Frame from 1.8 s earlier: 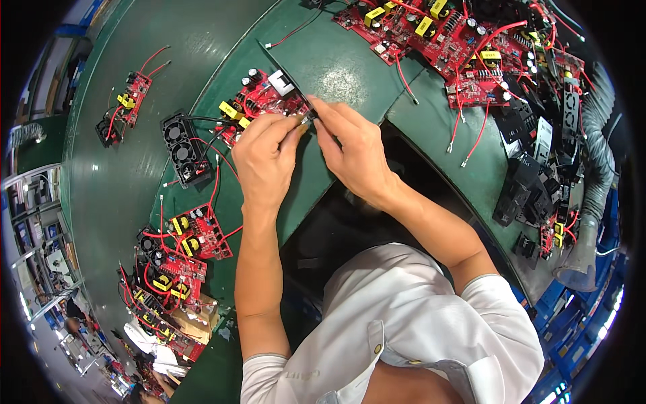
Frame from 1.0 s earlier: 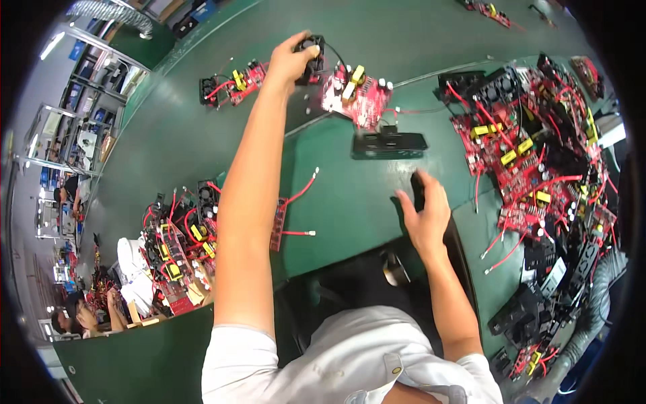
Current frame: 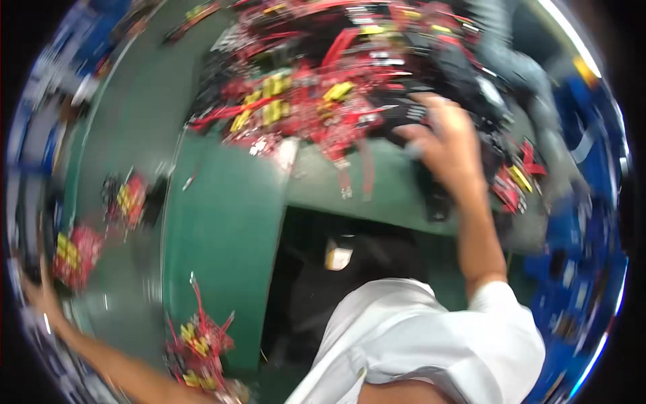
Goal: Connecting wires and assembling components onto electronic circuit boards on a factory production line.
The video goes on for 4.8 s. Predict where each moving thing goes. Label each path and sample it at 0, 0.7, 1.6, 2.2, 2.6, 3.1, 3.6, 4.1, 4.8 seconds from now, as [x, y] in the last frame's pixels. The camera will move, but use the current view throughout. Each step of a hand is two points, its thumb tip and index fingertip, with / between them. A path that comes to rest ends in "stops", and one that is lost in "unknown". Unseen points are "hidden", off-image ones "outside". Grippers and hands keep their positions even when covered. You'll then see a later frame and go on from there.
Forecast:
red circuit board with wired fan panel: [76, 255] [219, 252] [207, 253] [208, 243] [199, 228] [194, 229] [192, 225] [194, 218] [194, 218]
black socket panel: hidden [463, 83] [261, 205] [305, 174] [295, 167] [267, 172] [263, 176] [268, 180] [248, 177]
left hand: [44, 265]/[23, 262] [170, 289]/[143, 284] [270, 247]/[254, 221] [223, 195]/[227, 184] [255, 198]/[254, 181] [241, 191]/[243, 177] [241, 192]/[242, 183] [244, 162]/[242, 156] [230, 206]/[229, 197]
right hand: [410, 128]/[420, 98] [476, 77]/[490, 57] [259, 186]/[241, 176] [303, 175]/[291, 171] [292, 167]/[281, 160] [263, 174]/[254, 169] [255, 189]/[252, 160] [264, 194]/[267, 169] [243, 180]/[238, 179]

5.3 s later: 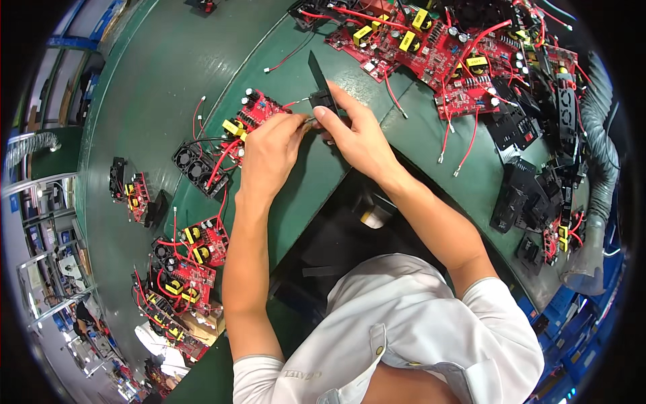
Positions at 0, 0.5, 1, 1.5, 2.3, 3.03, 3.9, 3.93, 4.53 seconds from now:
red circuit board with wired fan panel: [250, 119] [250, 119] [269, 133] [224, 161] [252, 138] [262, 144] [264, 127] [267, 126] [262, 119]
black socket panel: [322, 95] [343, 99] [348, 97] [335, 82] [335, 82] [335, 82] [346, 91] [351, 91] [309, 95]
left hand: [301, 125]/[302, 114] [324, 128]/[320, 130] [198, 147]/[170, 149] [206, 172]/[178, 156] [204, 155]/[179, 145] [216, 174]/[213, 166] [288, 136]/[286, 123] [289, 136]/[288, 123] [303, 138]/[305, 124]
right hand: [317, 109]/[319, 83] [330, 111]/[338, 85] [344, 62]/[348, 21] [224, 136]/[218, 132] [232, 104]/[227, 100] [286, 121]/[282, 114] [358, 98]/[375, 55] [360, 106]/[373, 67] [327, 121]/[321, 105]

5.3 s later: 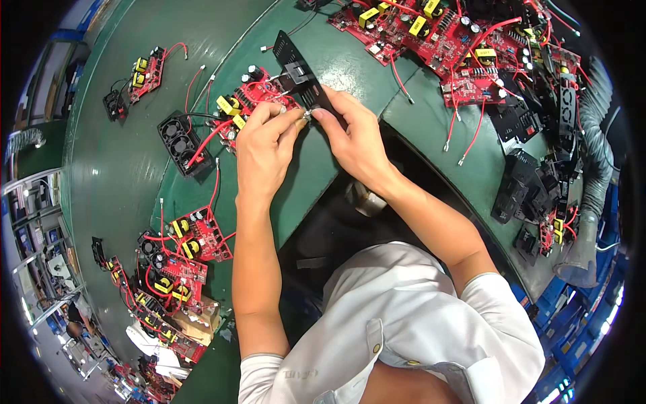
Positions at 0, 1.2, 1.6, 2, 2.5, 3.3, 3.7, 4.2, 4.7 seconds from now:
red circuit board with wired fan panel: [250, 104] [248, 109] [246, 109] [246, 107] [253, 103] [249, 99] [248, 98] [248, 100] [137, 142]
black socket panel: [305, 79] [293, 82] [307, 66] [311, 68] [312, 70] [292, 75] [290, 77] [288, 78] [296, 78]
left hand: [296, 123]/[297, 109] [301, 124]/[296, 108] [281, 135]/[264, 80] [282, 129]/[280, 101] [285, 131]/[286, 116] [293, 114]/[291, 103] [295, 114]/[293, 103] [292, 116]/[292, 105] [271, 116]/[254, 94]
right hand: [317, 113]/[314, 87] [314, 117]/[310, 87] [287, 139]/[288, 117] [298, 122]/[301, 111] [299, 124]/[302, 115] [320, 112]/[314, 81] [320, 113]/[313, 82] [321, 114]/[311, 83] [319, 112]/[313, 91]

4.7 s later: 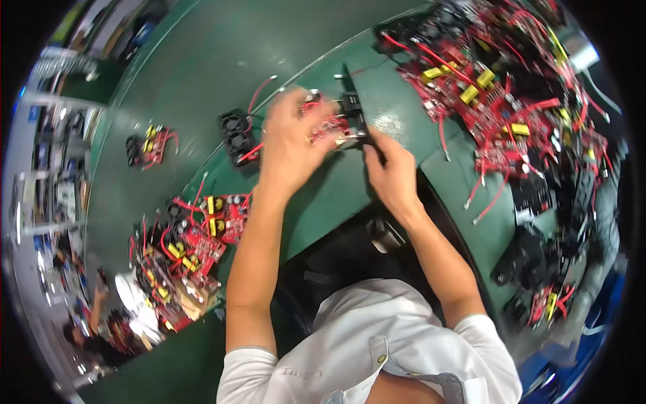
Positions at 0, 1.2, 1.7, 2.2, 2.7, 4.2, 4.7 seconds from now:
black socket panel: [354, 107] [201, 174] stops
red circuit board with wired fan panel: [153, 145] hidden [241, 73] [308, 157] [308, 157] [329, 131] [302, 119]
black socket panel: hidden hidden [559, 235] [424, 105] [436, 98] [418, 120] [404, 114]
left hand: [326, 135]/[317, 111] [324, 3]/outside [194, 73]/[187, 68] [295, 131]/[293, 102] [397, 109]/[399, 79] [352, 112]/[359, 100] [370, 111]/[378, 101]
right hand: [368, 144]/[368, 124] [533, 216]/[559, 212] [570, 232]/[571, 219] [473, 109]/[470, 100] [461, 128]/[454, 88] [418, 121]/[408, 108] [404, 122]/[398, 102]

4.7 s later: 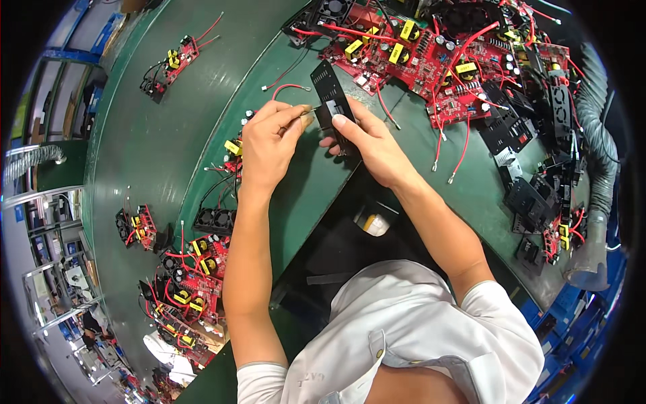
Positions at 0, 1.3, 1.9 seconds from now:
red circuit board with wired fan panel: [237, 154] [238, 148] [269, 158]
left hand: [300, 119]/[305, 105] [300, 126]/[305, 118] [301, 90]/[298, 83]
right hand: [335, 117]/[326, 98] [323, 142]/[327, 103] [337, 131]/[340, 110]

